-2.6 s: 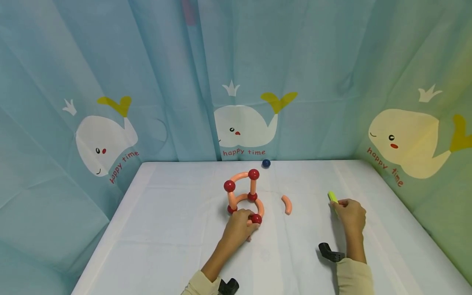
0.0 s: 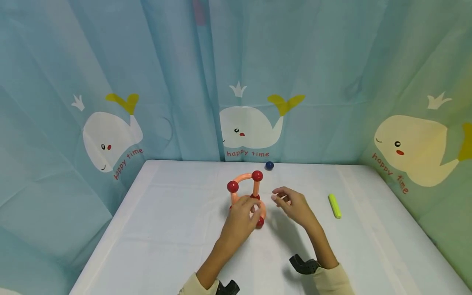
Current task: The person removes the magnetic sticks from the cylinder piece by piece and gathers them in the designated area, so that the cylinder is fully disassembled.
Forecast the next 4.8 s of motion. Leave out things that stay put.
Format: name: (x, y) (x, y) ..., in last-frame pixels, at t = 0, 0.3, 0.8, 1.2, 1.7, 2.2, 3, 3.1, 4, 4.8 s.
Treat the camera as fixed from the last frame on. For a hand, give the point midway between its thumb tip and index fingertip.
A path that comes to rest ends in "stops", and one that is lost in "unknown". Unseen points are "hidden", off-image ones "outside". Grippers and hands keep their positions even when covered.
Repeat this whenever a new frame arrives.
pink curved stick: (235, 197) (235, 197) (235, 197) (235, 197) (238, 205) (248, 210) (259, 210) stops
pink curved stick: (243, 177) (243, 177) (243, 177) (243, 177) (240, 179) (239, 182) (239, 186) stops
red magnetic ball: (257, 176) (257, 176) (257, 176) (257, 176) (252, 176) (248, 176) (244, 178) stops
left hand: (268, 207) (239, 184) (240, 186) (240, 186) (244, 192) (250, 198) (259, 203) stops
right hand: (282, 195) (270, 209) (266, 219) (265, 220) (266, 214) (270, 207) (273, 200) (273, 200) (263, 210) (265, 211)

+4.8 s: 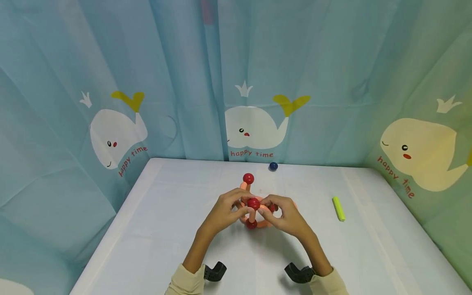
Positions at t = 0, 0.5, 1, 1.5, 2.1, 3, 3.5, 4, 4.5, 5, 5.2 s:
pink curved stick: (263, 210) (264, 209) (270, 205) (292, 203) (305, 210) (302, 209) stops
right hand: (268, 212) (268, 210) (274, 202) (297, 191) (313, 202) (314, 206) (311, 205) (308, 197) (280, 212) (278, 213) (279, 208)

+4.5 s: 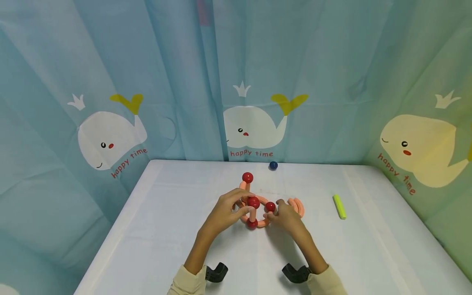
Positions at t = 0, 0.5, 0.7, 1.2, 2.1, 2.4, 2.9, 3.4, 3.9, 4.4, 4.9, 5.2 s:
pink curved stick: (243, 185) (242, 185) (241, 186) (241, 188) (243, 195) (243, 196) stops
right hand: (280, 211) (278, 212) (279, 208) (278, 203) (265, 202) stops

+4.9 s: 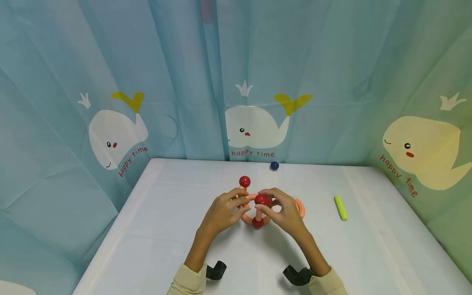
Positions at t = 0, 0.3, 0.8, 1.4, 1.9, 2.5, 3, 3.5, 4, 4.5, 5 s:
pink curved stick: (242, 197) (241, 197) (242, 197) (241, 197) (241, 196) (241, 196) (242, 195) (239, 194) (238, 196) (225, 193) (213, 200)
left hand: (259, 205) (257, 203) (257, 202) (249, 199) (251, 197) (253, 198) (254, 198) (249, 192) (248, 194) (236, 190) (224, 198)
right hand: (267, 201) (268, 201) (267, 202) (268, 200) (280, 186) (257, 181) (254, 183) stops

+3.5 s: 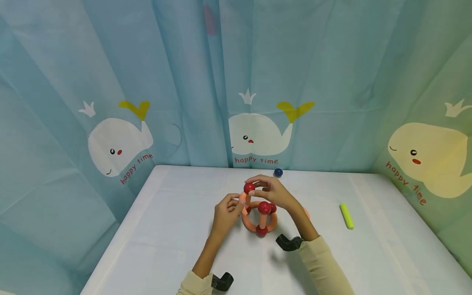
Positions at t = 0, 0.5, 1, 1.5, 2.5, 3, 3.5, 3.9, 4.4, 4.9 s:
pink curved stick: (243, 201) (241, 203) (228, 200) (216, 206) (213, 207) (212, 208) stops
left hand: (253, 199) (252, 200) (239, 196) (228, 205) (224, 205) (241, 200) (256, 198) stops

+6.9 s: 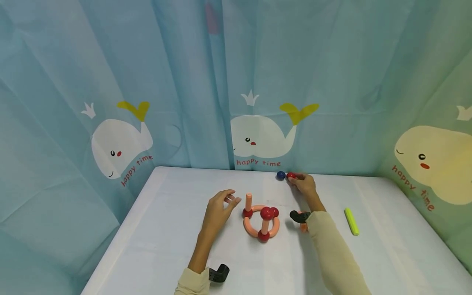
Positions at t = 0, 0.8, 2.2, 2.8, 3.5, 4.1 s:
left hand: (247, 195) (244, 194) (270, 222) (278, 224) stops
right hand: (301, 177) (301, 176) (299, 163) (278, 210) (275, 215) (274, 216)

